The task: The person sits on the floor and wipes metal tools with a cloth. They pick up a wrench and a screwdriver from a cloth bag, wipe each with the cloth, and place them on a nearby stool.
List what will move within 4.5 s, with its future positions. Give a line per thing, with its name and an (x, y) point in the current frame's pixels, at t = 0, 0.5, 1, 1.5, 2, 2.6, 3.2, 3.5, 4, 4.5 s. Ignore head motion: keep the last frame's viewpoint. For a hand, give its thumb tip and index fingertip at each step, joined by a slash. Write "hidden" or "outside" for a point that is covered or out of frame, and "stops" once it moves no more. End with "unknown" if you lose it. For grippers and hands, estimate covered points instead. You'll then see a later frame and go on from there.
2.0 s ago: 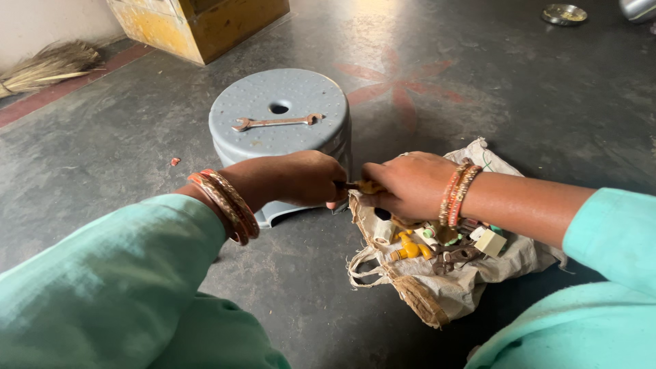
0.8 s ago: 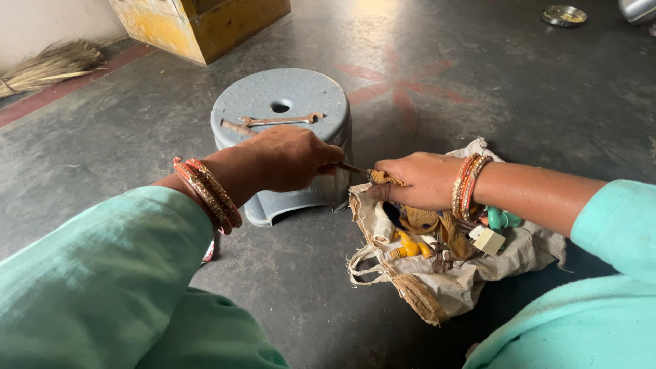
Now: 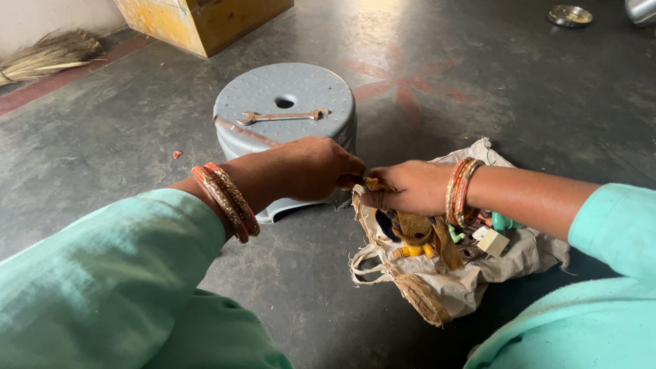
long thin metal rod (screwdriver): (308, 157) (346, 168) (339, 175) (336, 179) (330, 176) (308, 185) (333, 169) (337, 184) (331, 178) (327, 178)
yellow cloth with blue patches: (406, 213) (373, 174) (386, 181) (392, 178) (397, 178) (415, 182) (356, 193) (392, 208) (367, 207) (378, 206)
left hand: (350, 182)/(360, 180) (337, 173)/(335, 187) (331, 177)/(328, 185) (334, 181)/(324, 200) (323, 176)/(319, 191) (309, 189)/(298, 188) (334, 180)/(337, 177) (334, 181)/(314, 193) (370, 138)/(341, 144) (360, 132)/(337, 147)
right hand: (359, 201)/(362, 183) (387, 179)/(382, 165) (389, 194)/(393, 176) (399, 187)/(398, 171) (393, 190)/(401, 175) (417, 195)/(422, 176) (344, 194)/(352, 168) (372, 203)/(379, 183) (350, 196)/(356, 177) (362, 199)/(373, 189)

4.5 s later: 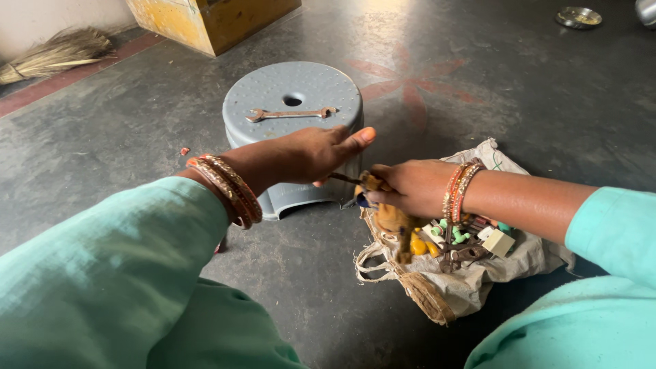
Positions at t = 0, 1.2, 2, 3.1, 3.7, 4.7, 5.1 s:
long thin metal rod (screwdriver): (336, 176) (338, 165) (337, 170) (340, 175) (327, 164) (350, 163) (344, 142)
yellow cloth with blue patches: (385, 205) (356, 178) (379, 179) (366, 189) (419, 183) (407, 169) (419, 147)
left hand: (370, 131)/(346, 146) (374, 118)/(349, 146) (365, 117)/(343, 150) (385, 129)/(356, 165) (346, 117)/(327, 161) (349, 159)/(330, 182) (338, 138)/(328, 161)
right hand: (370, 198)/(381, 188) (354, 196)/(357, 152) (381, 197)/(381, 171) (356, 206)/(358, 181) (417, 196)/(417, 179) (407, 183)/(406, 160) (412, 144)/(422, 138)

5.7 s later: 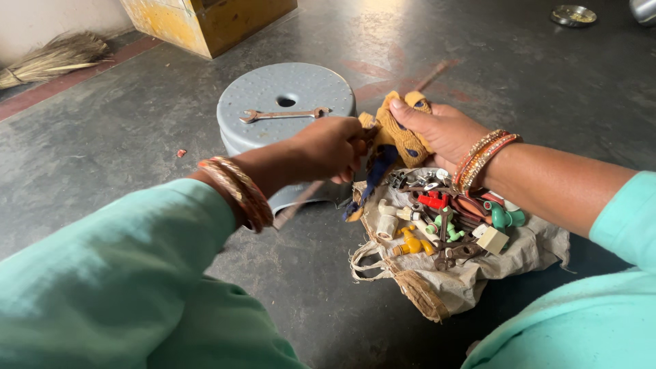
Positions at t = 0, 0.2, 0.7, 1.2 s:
long thin metal rod (screwdriver): (364, 144) (376, 145) (402, 194) (390, 166)
yellow cloth with blue patches: (398, 133) (398, 126) (388, 174) (382, 189)
left hand: (355, 146)/(362, 156) (369, 151)/(376, 159) (376, 160)/(387, 146) (363, 179)/(372, 153)
right hand: (398, 103)/(386, 121) (393, 104)/(385, 112) (387, 177)/(399, 168) (389, 196)/(398, 186)

